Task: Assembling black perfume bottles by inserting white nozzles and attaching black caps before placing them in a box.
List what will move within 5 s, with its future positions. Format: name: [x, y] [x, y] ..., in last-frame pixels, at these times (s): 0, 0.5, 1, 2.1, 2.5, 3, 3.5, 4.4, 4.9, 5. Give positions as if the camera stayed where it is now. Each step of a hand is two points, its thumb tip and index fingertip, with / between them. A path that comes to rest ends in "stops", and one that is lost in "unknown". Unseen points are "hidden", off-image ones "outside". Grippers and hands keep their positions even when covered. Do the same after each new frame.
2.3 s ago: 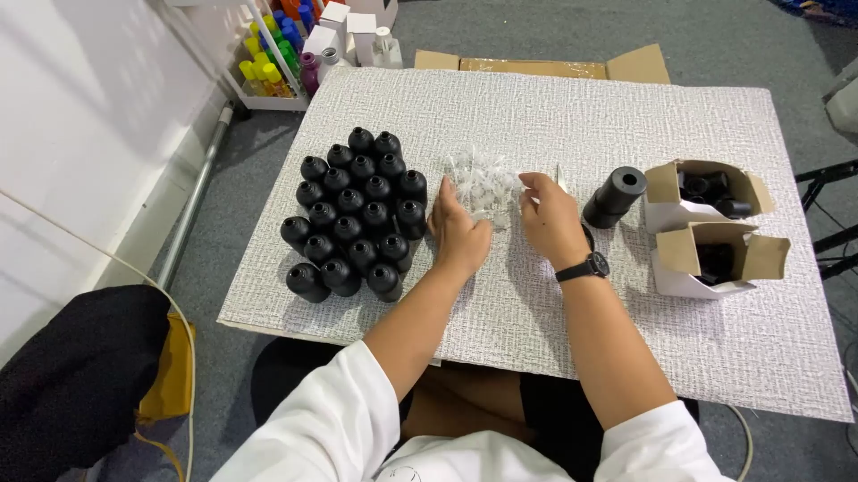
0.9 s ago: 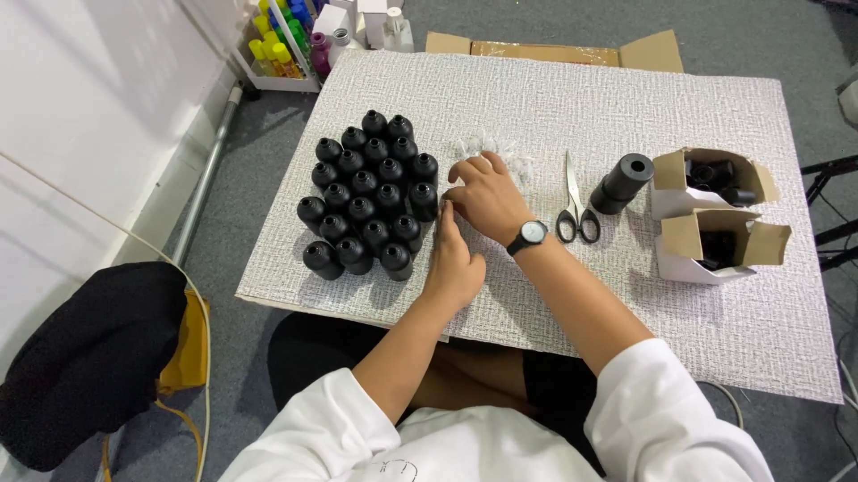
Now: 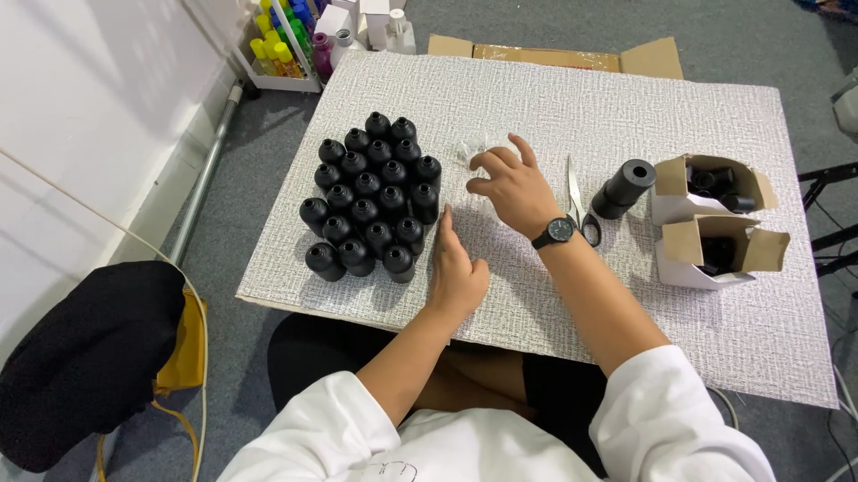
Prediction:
white spray nozzle with tube: hidden [492, 169] [516, 149] [555, 161] [541, 168] [543, 169] [516, 183] [497, 170] [501, 162] [501, 163]
black-handled scissors: [578, 206] [578, 206] [578, 206] [578, 206] [578, 206] [578, 206] [578, 206] [576, 189] [563, 167] [560, 150]
left hand: [470, 264]/[447, 210] [471, 264]/[451, 210] [479, 257]/[454, 208] [491, 257]/[471, 211] [477, 259]/[464, 212] [525, 300]/[524, 267] [516, 194]/[510, 176] [496, 162]/[492, 165] [494, 165]/[501, 156] [495, 167]/[501, 156]
right hand: [486, 183]/[478, 191] [502, 161]/[494, 167] [523, 142]/[519, 143] [583, 150]/[578, 152] [564, 159]/[559, 162] [570, 159]/[566, 161] [528, 183]/[529, 182] [573, 226]/[595, 237] [559, 203]/[576, 211] [560, 187]/[565, 193]

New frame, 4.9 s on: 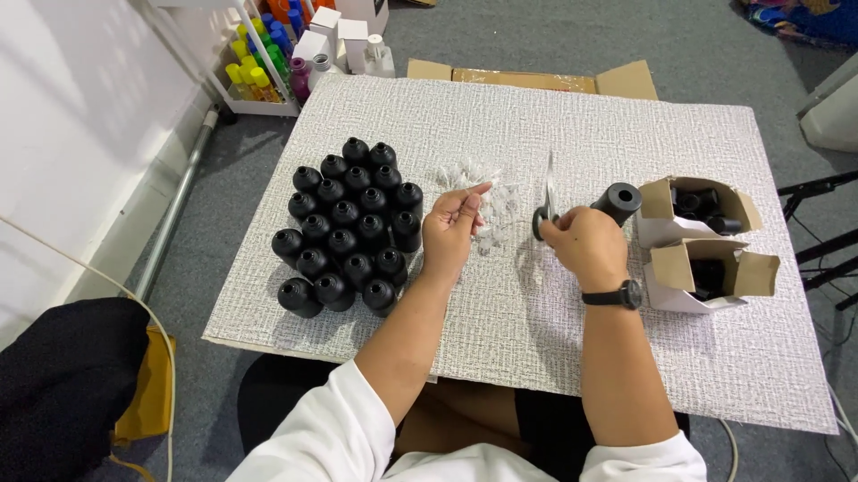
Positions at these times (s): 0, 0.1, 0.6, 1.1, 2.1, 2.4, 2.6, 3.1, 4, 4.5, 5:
white spray nozzle with tube: [483, 191] [483, 193] [478, 196] [482, 189] [485, 191] [486, 190] [486, 190] [493, 191] [522, 182] [523, 181] [498, 171]
black-handled scissors: [548, 206] [545, 191] [520, 185] [546, 187] [497, 226] [498, 225] [498, 224] [502, 223] [521, 216] [522, 216] [549, 191]
left hand: [476, 195]/[483, 186] [477, 197]/[483, 185] [474, 196]/[477, 191] [481, 198]/[475, 184] [488, 201]/[482, 193] [491, 200]/[485, 188] [490, 198]/[486, 188] [495, 197]/[492, 185] [521, 186]/[519, 176] [521, 186]/[521, 177] [495, 179]/[495, 167]
right hand: [545, 231]/[563, 238] [546, 215]/[550, 220] [505, 202]/[509, 209] [514, 223]/[518, 196] [475, 255]/[490, 259] [476, 255]/[492, 260] [477, 254]/[493, 260] [481, 244]/[496, 263] [501, 228]/[507, 260] [502, 225]/[503, 262] [534, 216]/[532, 224]

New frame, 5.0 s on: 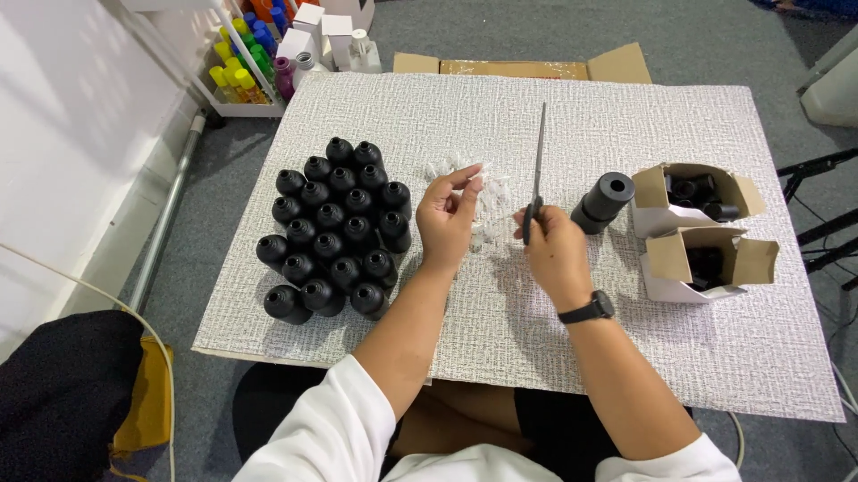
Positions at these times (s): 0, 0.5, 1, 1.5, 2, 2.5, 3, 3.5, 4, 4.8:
white spray nozzle with tube: [481, 173] [471, 179] [474, 208] [472, 250] [476, 248] [470, 246] [471, 250] [471, 249] [501, 229] [579, 190]
black perfume bottle: [369, 300] [369, 300] [369, 300] [369, 300] [369, 300] [369, 300] [370, 306] [393, 301] [442, 265] [447, 214]
left hand: [478, 181]/[478, 169] [464, 187]/[466, 172] [458, 192]/[467, 185] [465, 200]/[467, 202] [353, 324]/[345, 320] [380, 332]/[346, 306] [391, 317]/[357, 302] [413, 314]/[384, 299] [443, 278]/[439, 258] [434, 204]/[439, 201]
right hand: [522, 217]/[520, 225] [536, 227]/[559, 226] [487, 232]/[483, 219] [471, 256]/[466, 243] [477, 251]/[478, 242] [474, 255]/[475, 245] [472, 255]/[474, 245] [472, 256]/[474, 245] [503, 226]/[508, 222] [570, 192]/[582, 177]

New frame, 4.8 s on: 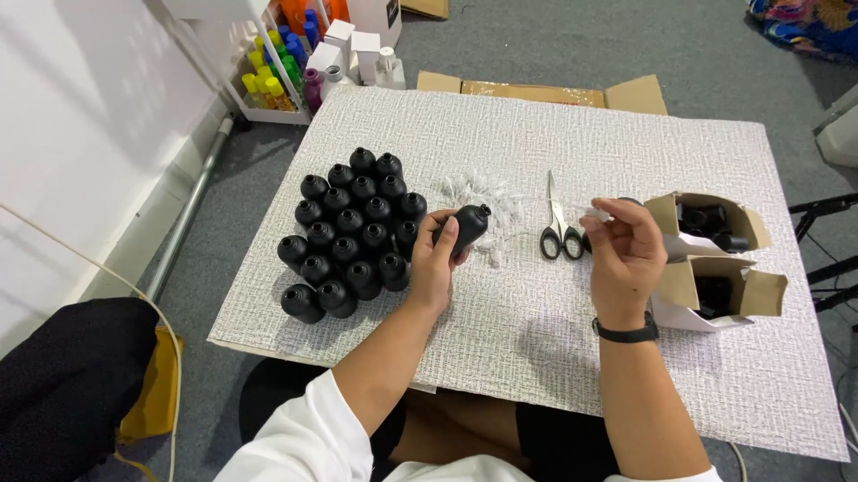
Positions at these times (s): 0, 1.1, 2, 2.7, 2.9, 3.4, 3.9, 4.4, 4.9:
white spray nozzle with tube: [595, 214] [591, 217] [554, 228] [531, 238] [529, 239] [524, 243] [518, 248] [514, 253] [513, 253]
black perfume bottle: [464, 229] [467, 236] [473, 240] [474, 245] [474, 246] [474, 249] [479, 254] stops
left hand: [452, 219]/[457, 216] [454, 224]/[460, 224] [473, 230]/[471, 228] [480, 233]/[474, 234] [482, 235]/[474, 235] [484, 238]/[475, 240] [492, 243]/[482, 245] [488, 239]/[481, 245] [488, 237]/[479, 246]
right hand: [586, 215]/[600, 202] [592, 221]/[595, 209] [552, 232]/[553, 219] [538, 240]/[534, 232] [535, 242]/[532, 235] [531, 245]/[528, 239] [523, 248]/[520, 242] [514, 256]/[511, 247] [513, 254]/[510, 245]

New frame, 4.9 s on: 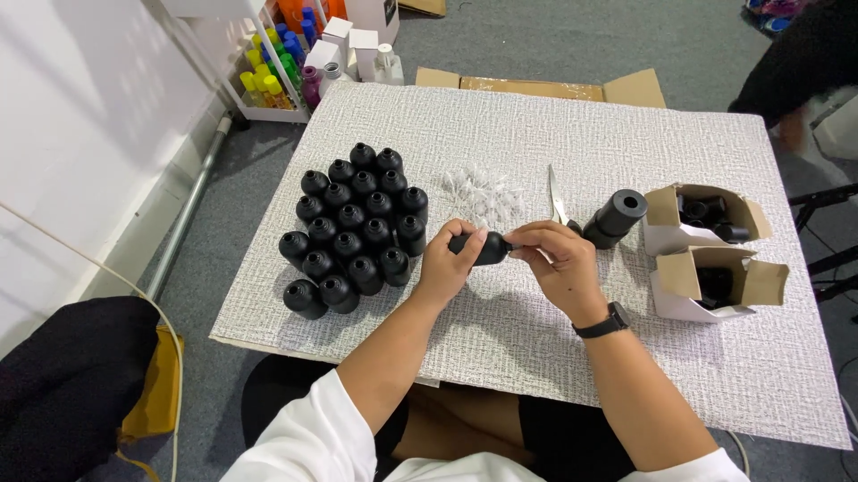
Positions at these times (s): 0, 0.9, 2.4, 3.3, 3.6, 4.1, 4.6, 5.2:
white spray nozzle with tube: [512, 245] [517, 240] [487, 232] [481, 238] stops
white cardboard box of small black parts: [708, 285] [708, 285] [708, 285] [708, 285] [705, 296] [561, 312] [514, 325] [494, 327]
left hand: [487, 230]/[478, 239] [485, 229]/[479, 242] [499, 268]/[482, 239] [484, 271]/[473, 238] [486, 280]/[480, 256] [528, 385]/[512, 289] [507, 378]/[497, 298] [501, 366]/[485, 301]
right hand: [512, 246]/[509, 237] [510, 245]/[511, 227] [541, 223]/[536, 219] [701, 310]/[733, 290] [705, 349]/[714, 334] [551, 348]/[556, 344] [506, 364]/[506, 366] [506, 328]/[507, 333]

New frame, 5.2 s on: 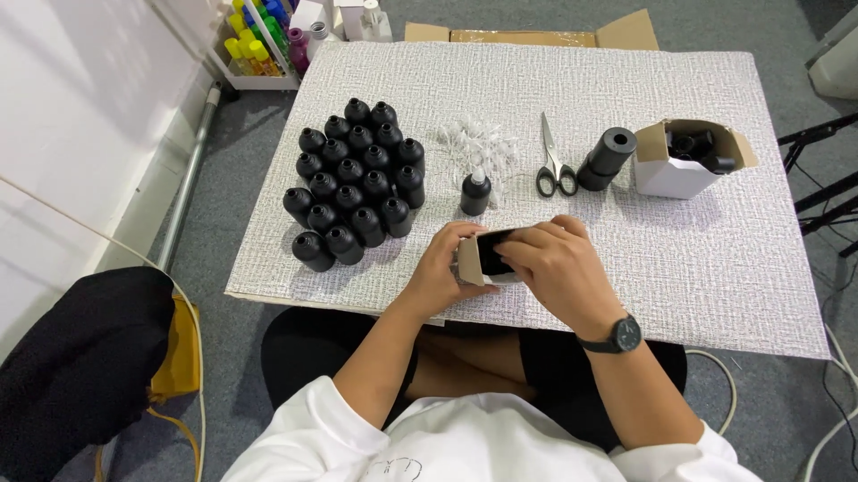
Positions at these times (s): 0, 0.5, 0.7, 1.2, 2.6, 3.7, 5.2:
white cardboard box of small black parts: [493, 258] [491, 255] [490, 254] [501, 249] [495, 252] [497, 250] [616, 241]
small black collar cap: hidden hidden hidden [540, 215] [522, 209] stops
small black spray cap: hidden hidden hidden hidden hidden [509, 245] [544, 225]
left hand: [501, 289]/[484, 231] [501, 294]/[482, 231] [501, 294]/[484, 231] [498, 286]/[477, 228] [490, 278]/[475, 226] [488, 282]/[477, 228] [488, 301]/[484, 229]
right hand: [504, 250]/[505, 255] [499, 271]/[495, 263] [502, 271]/[498, 262] [539, 225]/[539, 207] [545, 184]/[539, 179] [514, 247]/[516, 242] [622, 282]/[647, 211]

